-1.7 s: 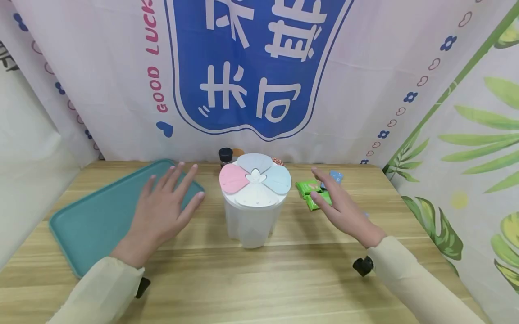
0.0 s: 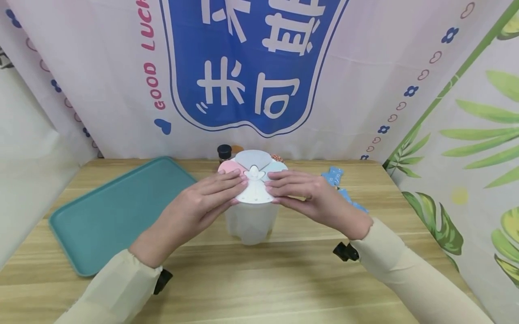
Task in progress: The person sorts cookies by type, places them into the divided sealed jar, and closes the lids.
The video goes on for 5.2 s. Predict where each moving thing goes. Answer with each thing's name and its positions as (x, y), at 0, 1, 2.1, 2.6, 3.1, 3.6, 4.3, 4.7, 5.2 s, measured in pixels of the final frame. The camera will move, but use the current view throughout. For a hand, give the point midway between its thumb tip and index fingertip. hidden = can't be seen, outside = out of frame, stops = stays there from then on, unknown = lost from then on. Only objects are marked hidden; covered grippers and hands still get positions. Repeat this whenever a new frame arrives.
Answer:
green cookie packet: (318, 197) (318, 197) (318, 197) (318, 197) (318, 197) (318, 197) (318, 199) (321, 206) (324, 210)
left hand: (234, 196) (233, 194) (236, 189) (236, 189) (236, 188) stops
right hand: (265, 199) (265, 195) (266, 179) (267, 175) (293, 164) (306, 193) (307, 197) (306, 200) (309, 202)

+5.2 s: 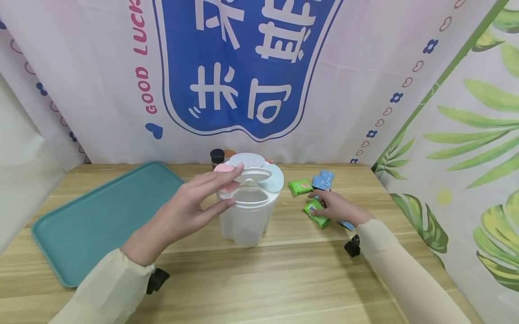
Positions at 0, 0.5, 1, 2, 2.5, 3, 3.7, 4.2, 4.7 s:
green cookie packet: (317, 212) (318, 204) (315, 174) (260, 179) (252, 191) (246, 200) (247, 235) stops
right hand: (301, 205) (304, 197) (307, 167) (255, 173) (242, 194) (246, 203) (270, 187) (299, 172) (298, 182)

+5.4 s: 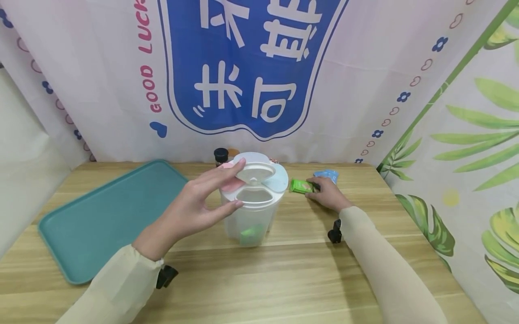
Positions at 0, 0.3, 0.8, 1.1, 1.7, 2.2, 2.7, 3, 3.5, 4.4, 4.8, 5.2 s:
green cookie packet: (302, 186) (304, 183) (309, 178) (308, 179) (311, 181) (315, 166) (288, 169) (270, 185) (258, 194) (257, 195) (253, 222) (253, 222)
right hand: (299, 186) (300, 185) (305, 180) (304, 180) (306, 179) (311, 164) (286, 167) (266, 181) (256, 193) (252, 201) (256, 201) (265, 184)

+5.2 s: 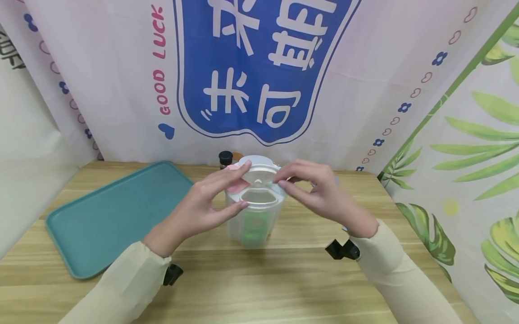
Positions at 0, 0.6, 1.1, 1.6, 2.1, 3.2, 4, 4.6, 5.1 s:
left hand: (242, 187) (242, 186) (240, 174) (241, 177) (242, 188) (242, 196) (240, 189) (210, 204) (221, 219)
right hand: (270, 185) (267, 171) (268, 174) (269, 177) (269, 190) (268, 202) (270, 196) (280, 171) (271, 177)

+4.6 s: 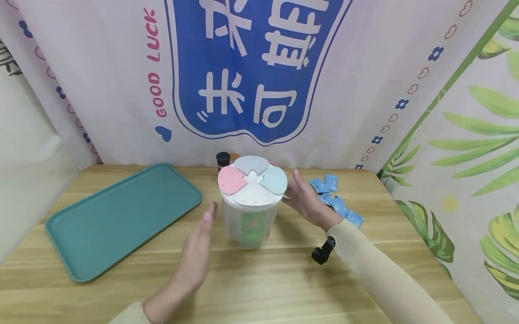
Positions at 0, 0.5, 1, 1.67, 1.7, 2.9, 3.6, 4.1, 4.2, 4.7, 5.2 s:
left hand: (205, 205) (216, 220) (217, 214) (213, 195) (213, 194) (217, 177) (208, 168) (227, 181) (233, 187) (239, 203) (235, 201)
right hand: (276, 171) (267, 177) (270, 179) (279, 198) (280, 199) (278, 216) (285, 209) (287, 183) (279, 187) (263, 201) (266, 201)

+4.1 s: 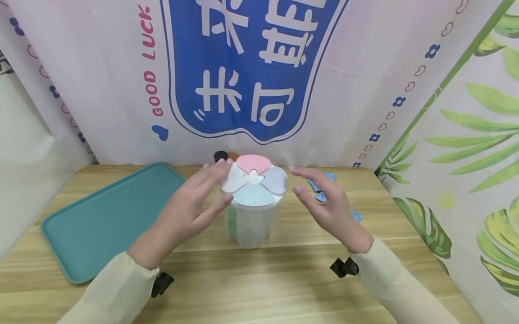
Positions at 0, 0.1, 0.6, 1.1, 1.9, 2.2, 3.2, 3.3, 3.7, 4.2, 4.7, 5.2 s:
left hand: (225, 180) (231, 187) (237, 202) (233, 200) (235, 194) (236, 189) stops
right hand: (285, 181) (277, 186) (261, 200) (264, 200) (264, 190) (264, 184) (263, 172) (263, 172) (281, 165) (313, 179) (329, 201) (331, 200)

